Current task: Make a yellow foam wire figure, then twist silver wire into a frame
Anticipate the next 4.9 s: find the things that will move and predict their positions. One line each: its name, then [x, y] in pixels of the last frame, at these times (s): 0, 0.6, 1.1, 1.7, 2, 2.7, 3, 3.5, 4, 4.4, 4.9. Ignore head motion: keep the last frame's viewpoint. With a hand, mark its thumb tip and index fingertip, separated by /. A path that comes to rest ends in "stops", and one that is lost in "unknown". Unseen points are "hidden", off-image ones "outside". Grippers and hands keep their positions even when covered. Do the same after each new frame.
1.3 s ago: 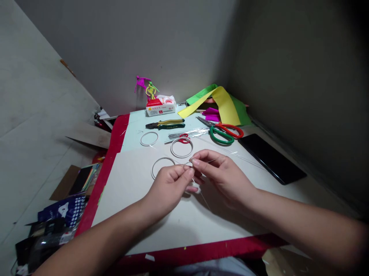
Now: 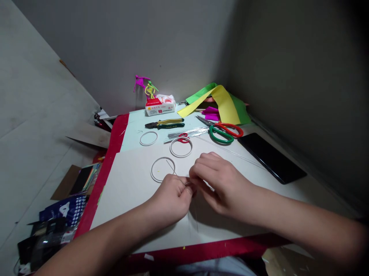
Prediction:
twisted silver wire frame: [190, 182] [192, 174] [189, 175] [189, 177] [191, 172] [191, 172] [192, 169] [190, 166] [190, 171] [187, 169] [187, 167]
left hand: [192, 189]/[189, 206] [198, 175]/[197, 197] [187, 171]/[201, 203] [187, 174]/[198, 202] [197, 173]/[200, 191] [197, 180]/[198, 200] [199, 176]/[199, 188] [195, 174]/[198, 188] [185, 162]/[197, 182] [179, 163]/[193, 182] [170, 160]/[184, 172]
right hand: [198, 183]/[196, 187] [196, 165]/[197, 172] [193, 169]/[195, 175] [191, 170]/[194, 176] [192, 162]/[195, 168] [190, 163]/[195, 167] [193, 159]/[196, 162] [195, 156]/[198, 170] [192, 160]/[195, 171] [193, 158]/[192, 170] [196, 155]/[192, 165]

